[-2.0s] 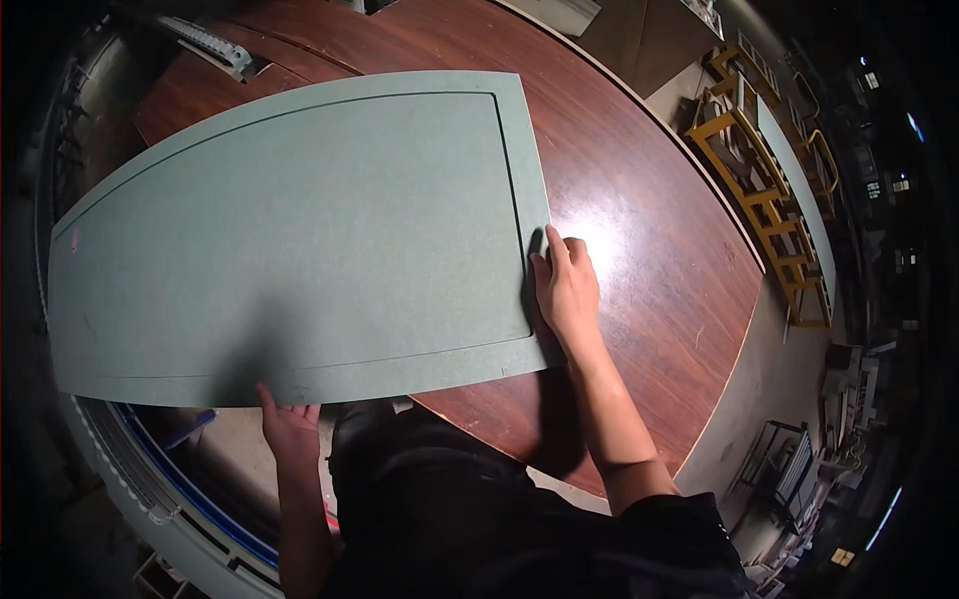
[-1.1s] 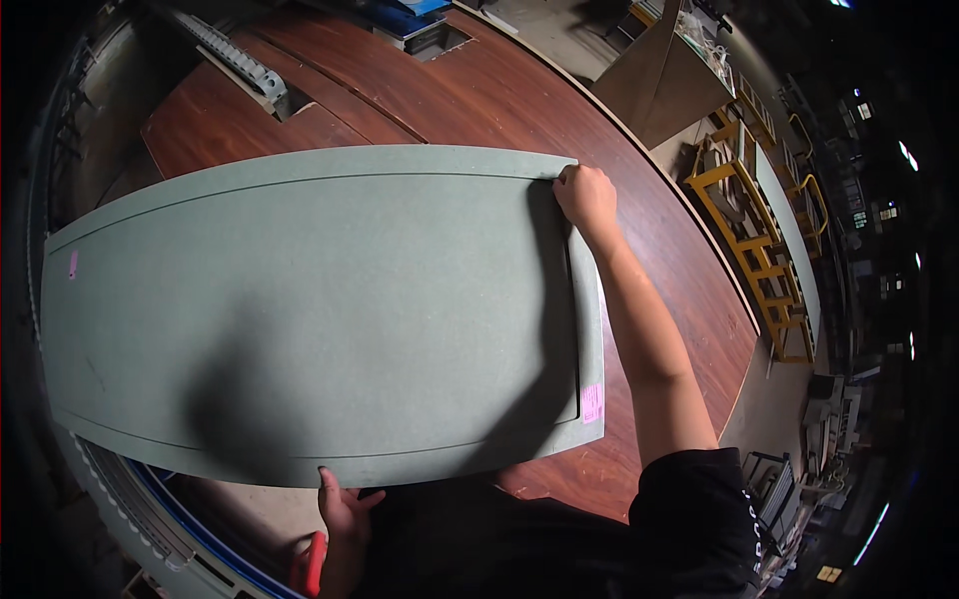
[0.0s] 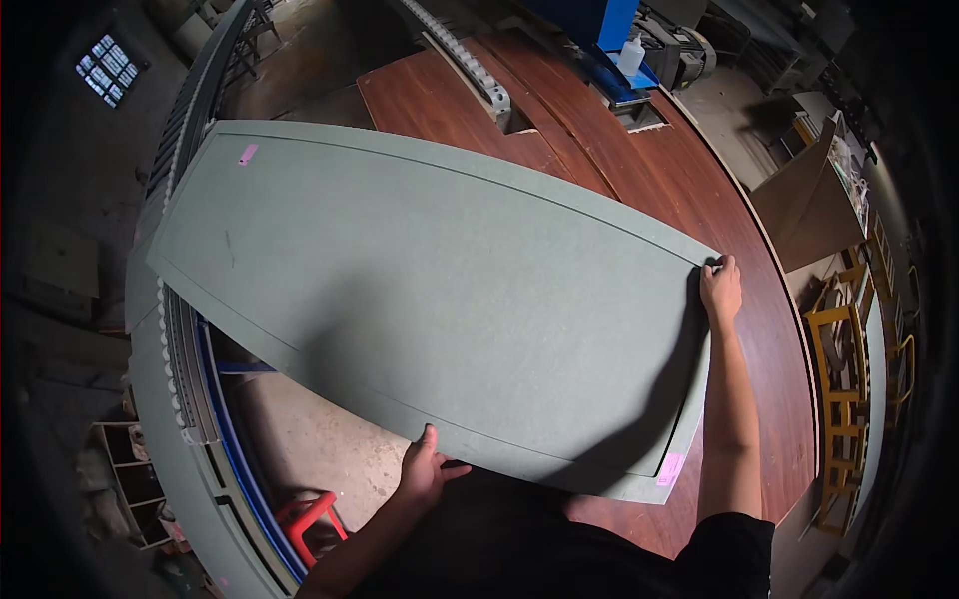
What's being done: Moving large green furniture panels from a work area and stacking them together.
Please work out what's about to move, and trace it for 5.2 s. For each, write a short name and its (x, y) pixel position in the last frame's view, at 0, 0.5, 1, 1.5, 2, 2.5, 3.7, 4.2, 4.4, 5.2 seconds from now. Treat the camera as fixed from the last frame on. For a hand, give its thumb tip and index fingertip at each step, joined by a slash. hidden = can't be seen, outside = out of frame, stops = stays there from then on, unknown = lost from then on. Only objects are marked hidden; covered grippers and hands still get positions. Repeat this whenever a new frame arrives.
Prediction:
large green furniture panel with pink labels: (450, 299) (437, 295) (433, 294) (424, 292) (439, 288) (474, 296) (465, 302) (432, 277) (358, 277) (311, 256)
left hand: (428, 425)/(447, 424) (435, 423)/(451, 421) (436, 423)/(451, 422) (439, 419)/(452, 420) (443, 419)/(453, 418) (422, 418)/(438, 419) (423, 420)/(436, 419) (318, 406)/(337, 399) (271, 366)/(295, 359) (258, 319)/(249, 313)
right hand: (709, 268)/(721, 262) (712, 262)/(723, 254) (717, 259)/(724, 252) (719, 255)/(724, 250) (720, 276)/(724, 261) (708, 284)/(712, 282) (705, 301)/(720, 289) (706, 297)/(731, 282) (634, 248)/(662, 225) (459, 147)/(488, 159)

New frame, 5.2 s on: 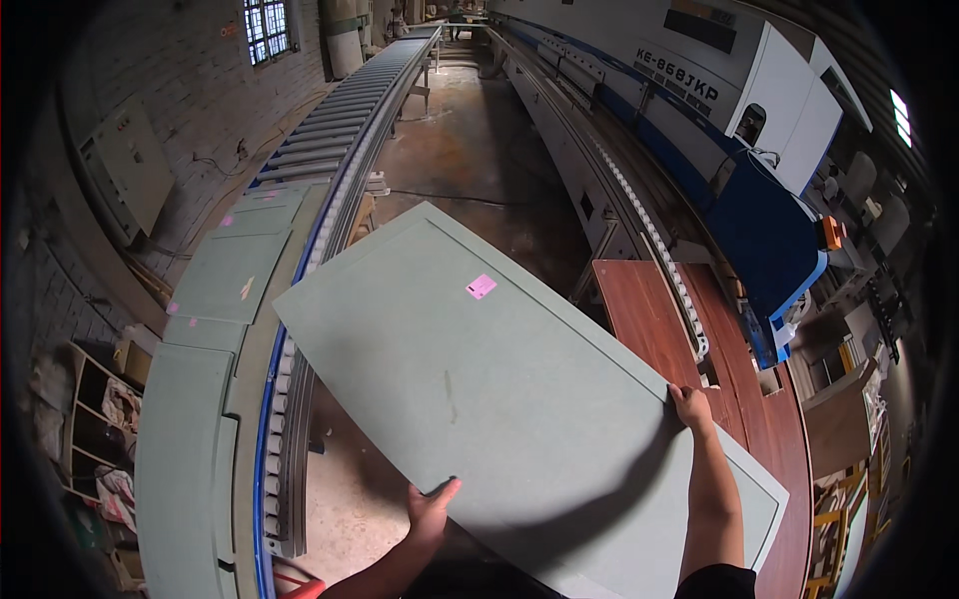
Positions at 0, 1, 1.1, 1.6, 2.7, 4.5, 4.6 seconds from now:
large green furniture panel with pink labels: (524, 434) (521, 445) (520, 447) outside outside (332, 505) (355, 492)
left hand: (459, 483)/(434, 466) (408, 468)/(426, 467) (402, 471)/(424, 466) (375, 563)/(407, 543) outside outside/(499, 596) unknown
right hand: (673, 385)/(681, 398) (670, 398)/(682, 416) (680, 401)/(693, 420) (730, 446)/(741, 455) (746, 387)/(766, 386) (241, 432)/(256, 393) (242, 433)/(258, 394)

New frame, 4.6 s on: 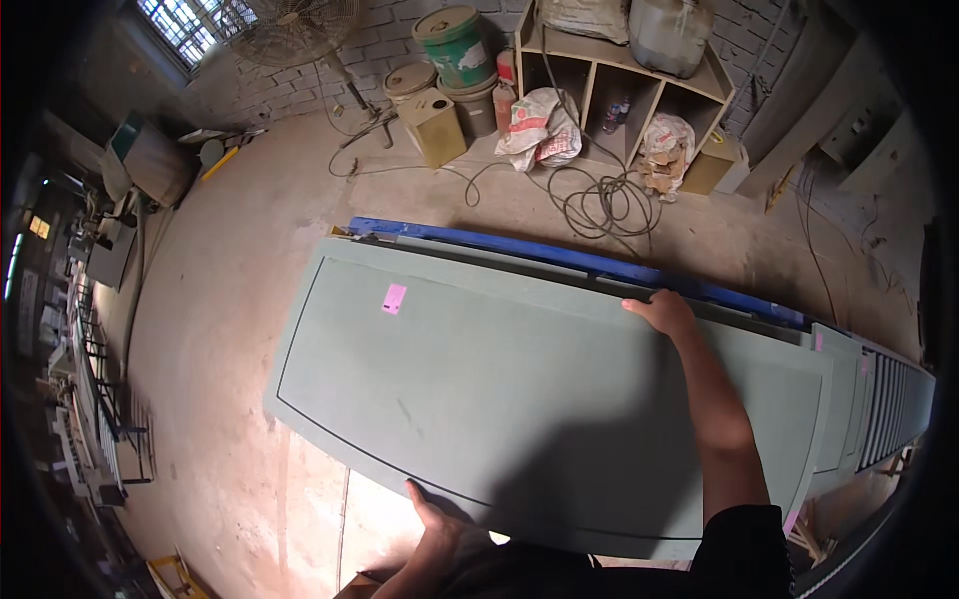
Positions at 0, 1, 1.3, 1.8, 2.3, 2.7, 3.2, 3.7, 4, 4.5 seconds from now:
large green furniture panel with pink labels: (569, 407) (599, 401) (623, 406) (638, 403) (619, 415) (592, 422) (604, 416) (596, 531) stops
right hand: (626, 306)/(657, 318) (670, 453)/(686, 457) (686, 503)/(675, 516) (688, 494)/(675, 514) (631, 502)/(639, 511) (514, 579)/(520, 581) outside outside outside outside

